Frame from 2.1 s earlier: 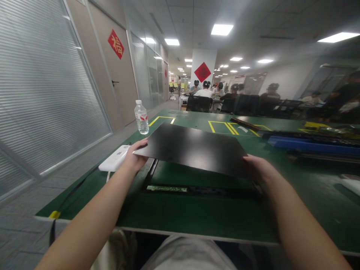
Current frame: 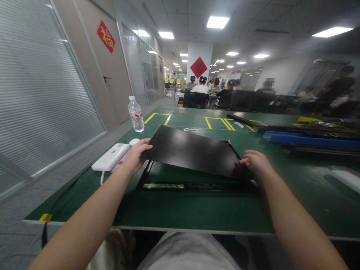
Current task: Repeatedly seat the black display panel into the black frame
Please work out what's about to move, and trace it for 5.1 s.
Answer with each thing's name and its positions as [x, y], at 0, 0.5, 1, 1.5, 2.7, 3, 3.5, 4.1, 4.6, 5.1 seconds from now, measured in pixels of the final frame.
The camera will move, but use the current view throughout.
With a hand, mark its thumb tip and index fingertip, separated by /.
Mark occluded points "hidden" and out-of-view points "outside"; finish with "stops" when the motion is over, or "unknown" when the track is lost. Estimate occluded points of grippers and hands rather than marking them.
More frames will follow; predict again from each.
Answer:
black display panel: [192, 151] [193, 151] [193, 152] [193, 155] [194, 157] [194, 157] [195, 157] stops
left hand: [153, 147]/[154, 142] [155, 148]/[155, 143] [155, 150]/[156, 146] [160, 152]/[155, 150] [159, 156]/[158, 150] [160, 156]/[157, 151] [162, 153]/[158, 151] [158, 154]/[157, 153] [158, 158]/[157, 158] [159, 159]/[157, 159]

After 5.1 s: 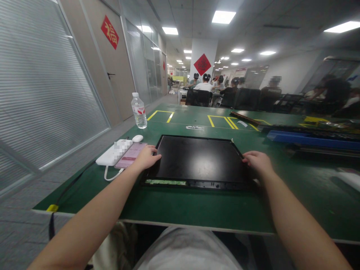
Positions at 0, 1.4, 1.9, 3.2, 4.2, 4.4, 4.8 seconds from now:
left hand: [161, 156]/[160, 156] [159, 178]/[171, 157] [163, 173]/[171, 157] [155, 157]/[161, 152] stops
right hand: [247, 158]/[243, 156] [235, 160]/[230, 157] [236, 159]/[231, 157] [244, 165]/[237, 160] stops

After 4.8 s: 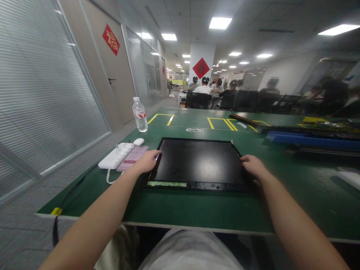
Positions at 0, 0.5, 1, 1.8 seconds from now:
left hand: [155, 159]/[163, 153] [158, 158]/[164, 146] [160, 154]/[158, 143] [162, 150]/[163, 146]

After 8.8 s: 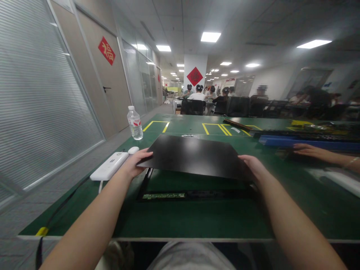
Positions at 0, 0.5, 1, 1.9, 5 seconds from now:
black display panel: [195, 155] [191, 156] [190, 157] [192, 160] [192, 164]
left hand: [154, 154]/[156, 149] [155, 158]/[157, 148] [154, 158]/[156, 147] [159, 161]/[161, 151] [157, 162]/[160, 156]
right hand: [236, 159]/[229, 159] [238, 159]/[236, 157] [240, 159]/[237, 157] [237, 158]/[237, 157] [241, 164]/[238, 161]

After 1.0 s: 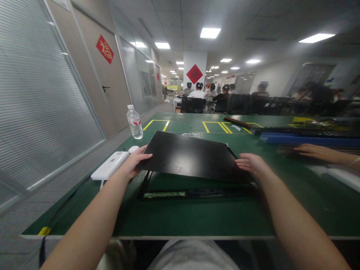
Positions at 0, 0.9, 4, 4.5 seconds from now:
black display panel: [191, 155] [193, 158] [193, 162] [194, 162]
left hand: [154, 157]/[156, 146] [159, 160]/[161, 150] [157, 161]/[160, 155] [159, 161]/[158, 155]

